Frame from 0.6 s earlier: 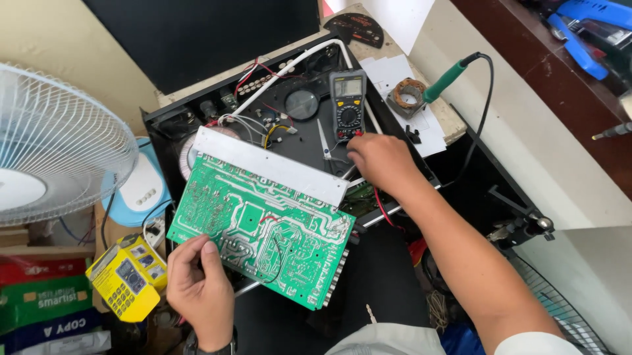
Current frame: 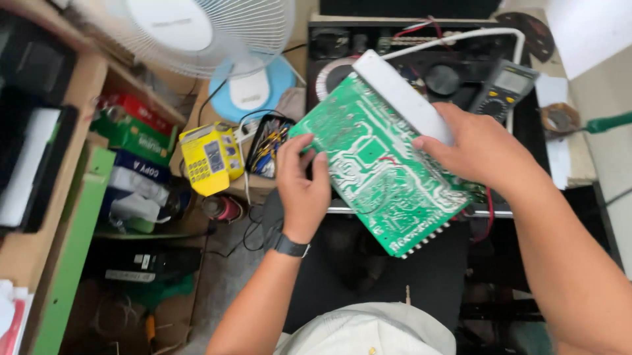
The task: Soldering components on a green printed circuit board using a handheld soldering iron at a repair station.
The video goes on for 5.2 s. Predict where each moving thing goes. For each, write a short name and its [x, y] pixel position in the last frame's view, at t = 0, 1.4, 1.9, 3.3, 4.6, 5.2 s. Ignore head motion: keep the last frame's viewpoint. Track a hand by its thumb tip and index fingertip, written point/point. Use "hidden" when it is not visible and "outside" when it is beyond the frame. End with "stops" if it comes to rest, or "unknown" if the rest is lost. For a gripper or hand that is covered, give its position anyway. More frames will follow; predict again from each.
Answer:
green circuit board with aluminium heatsink: [385, 158] [411, 109] [427, 108] [395, 139] [400, 141] [397, 144]
left hand: [319, 154]/[313, 138] [360, 175]/[360, 140] [371, 174]/[374, 144] [343, 130]/[326, 105] [348, 136]/[340, 109] [347, 140]/[338, 114]
right hand: [421, 142]/[431, 114] [465, 102]/[491, 91] [479, 110]/[501, 102] [453, 135]/[485, 110] [459, 141]/[491, 116] [457, 144]/[489, 117]

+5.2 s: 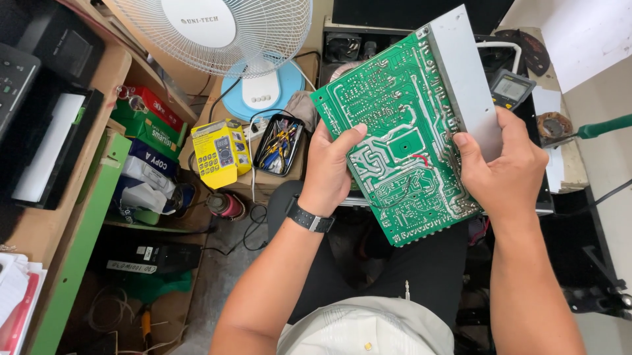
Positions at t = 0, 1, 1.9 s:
left hand: [361, 127]/[354, 104] [355, 124]/[347, 103] [348, 130]/[323, 118]
right hand: [463, 136]/[493, 111] [455, 138]/[484, 113] [435, 123]/[461, 107]

